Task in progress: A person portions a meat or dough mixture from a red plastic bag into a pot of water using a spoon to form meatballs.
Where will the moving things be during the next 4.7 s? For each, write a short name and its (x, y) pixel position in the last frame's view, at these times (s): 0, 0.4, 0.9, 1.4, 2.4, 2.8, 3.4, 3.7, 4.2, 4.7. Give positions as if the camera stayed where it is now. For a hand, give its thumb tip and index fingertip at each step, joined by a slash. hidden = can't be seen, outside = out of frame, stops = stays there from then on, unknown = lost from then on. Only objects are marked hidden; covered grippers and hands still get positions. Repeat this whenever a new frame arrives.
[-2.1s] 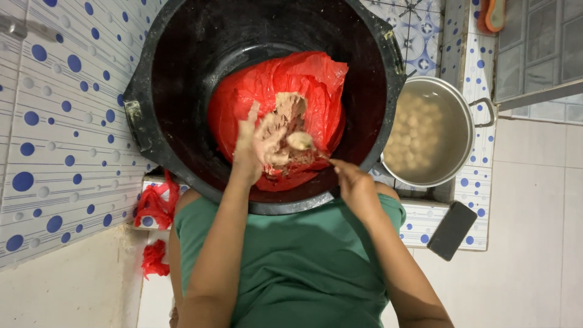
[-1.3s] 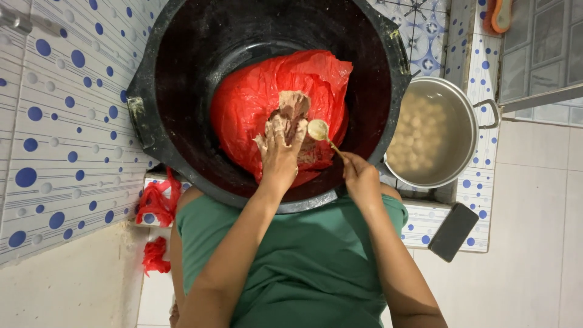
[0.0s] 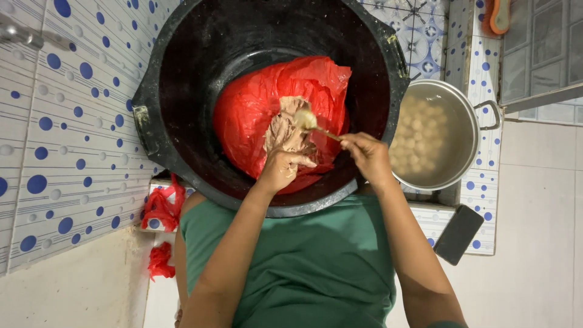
gold metal spoon: (320, 129) (307, 140) (314, 136) (318, 131) (310, 161) (331, 145) (320, 151) (317, 155) (319, 161) (325, 166)
left hand: (295, 160)/(320, 163) (298, 162)/(319, 166) (304, 164)/(311, 170) (300, 167)/(303, 163) (285, 154)/(283, 117) (305, 166)/(299, 134) (311, 175)/(303, 168) (310, 176)/(304, 171) (317, 188)/(313, 183) (301, 156)/(289, 123)
right hand: (343, 142)/(339, 138) (328, 159)/(325, 153) (333, 156)/(328, 149) (334, 153)/(329, 147) (327, 175)/(321, 176) (352, 167)/(343, 163) (339, 175)/(333, 170) (337, 178)/(330, 174) (341, 179)/(333, 176) (340, 194)/(333, 186)

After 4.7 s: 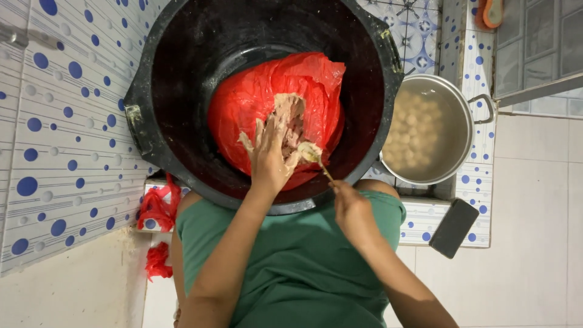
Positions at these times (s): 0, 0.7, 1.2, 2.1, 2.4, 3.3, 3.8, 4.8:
gold metal spoon: (320, 164) (320, 163) (316, 162) (310, 160) (314, 158) (306, 168) (310, 171) (307, 175)
left hand: (296, 155)/(283, 122) (300, 151)/(272, 118) (304, 150)/(280, 124) (291, 139)/(304, 146) (275, 129)/(313, 143) (254, 125)/(300, 124) (294, 153)/(298, 143) (270, 176)/(270, 112)
right hand: (335, 192)/(328, 184) (336, 191)/(325, 187) (332, 192)/(323, 187) (326, 185)/(317, 176) (330, 184)/(321, 176) (322, 190)/(313, 186) (334, 190)/(325, 189) (333, 195)/(323, 192)

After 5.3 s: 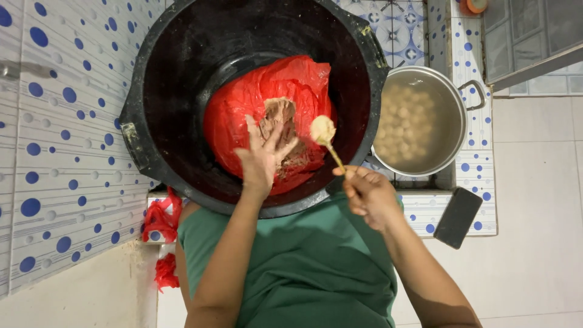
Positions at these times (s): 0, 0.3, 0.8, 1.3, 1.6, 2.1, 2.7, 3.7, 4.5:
gold metal spoon: (331, 149) (317, 156) (315, 158) (310, 166) (309, 175) (309, 191) (317, 147) (304, 156) (301, 153)
left hand: (243, 151)/(250, 114) (222, 146)/(253, 113) (218, 143)/(251, 117) (219, 140)/(258, 120) (225, 131)/(282, 119) (222, 110)/(276, 105) (273, 149)/(295, 132) (293, 159)/(295, 147) (269, 168)/(289, 143)
right hand: (349, 174)/(338, 170) (332, 182)/(324, 176) (330, 185)/(321, 180) (330, 189)/(321, 199) (336, 193)/(326, 185) (341, 197)/(326, 190) (331, 168)/(322, 165) (321, 166)/(315, 166) (326, 166)/(317, 164)

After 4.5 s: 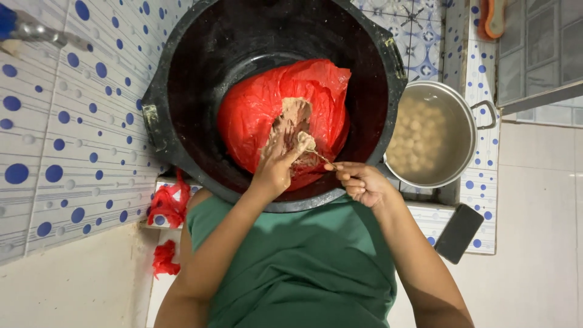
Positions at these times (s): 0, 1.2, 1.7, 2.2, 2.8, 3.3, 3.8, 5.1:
gold metal spoon: (316, 153) (304, 136) (316, 153) (338, 146) (339, 149) (310, 174) (315, 170) (324, 164)
left hand: (284, 165)/(307, 142) (266, 162)/(274, 146) (300, 175)/(315, 183) (306, 190)/(323, 200) (285, 148)/(289, 122) (228, 135)/(284, 103) (239, 128)/(294, 107) (241, 110)/(266, 91)
right hand: (340, 168)/(330, 166) (320, 151)/(317, 148) (334, 165)/(329, 161) (357, 161)/(353, 156) (356, 168)/(352, 163) (328, 191)/(321, 189) (336, 187)/(331, 183) (338, 189)/(332, 188)

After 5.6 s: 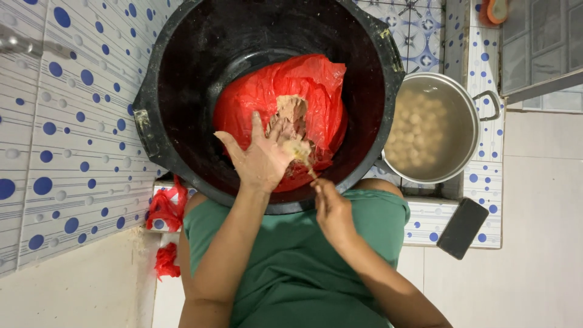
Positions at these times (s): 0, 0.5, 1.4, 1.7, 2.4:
gold metal spoon: (305, 162) (294, 187) (303, 168) (309, 169) (304, 167)
left hand: (215, 133)/(254, 108) (215, 135)/(252, 114) (234, 134)/(272, 112) (234, 133)/(274, 113) (241, 133)/(284, 119)
right hand: (319, 189)/(311, 186) (309, 212)/(299, 210) (316, 198)/(306, 193) (322, 200)/(313, 195) (317, 195)/(307, 190)

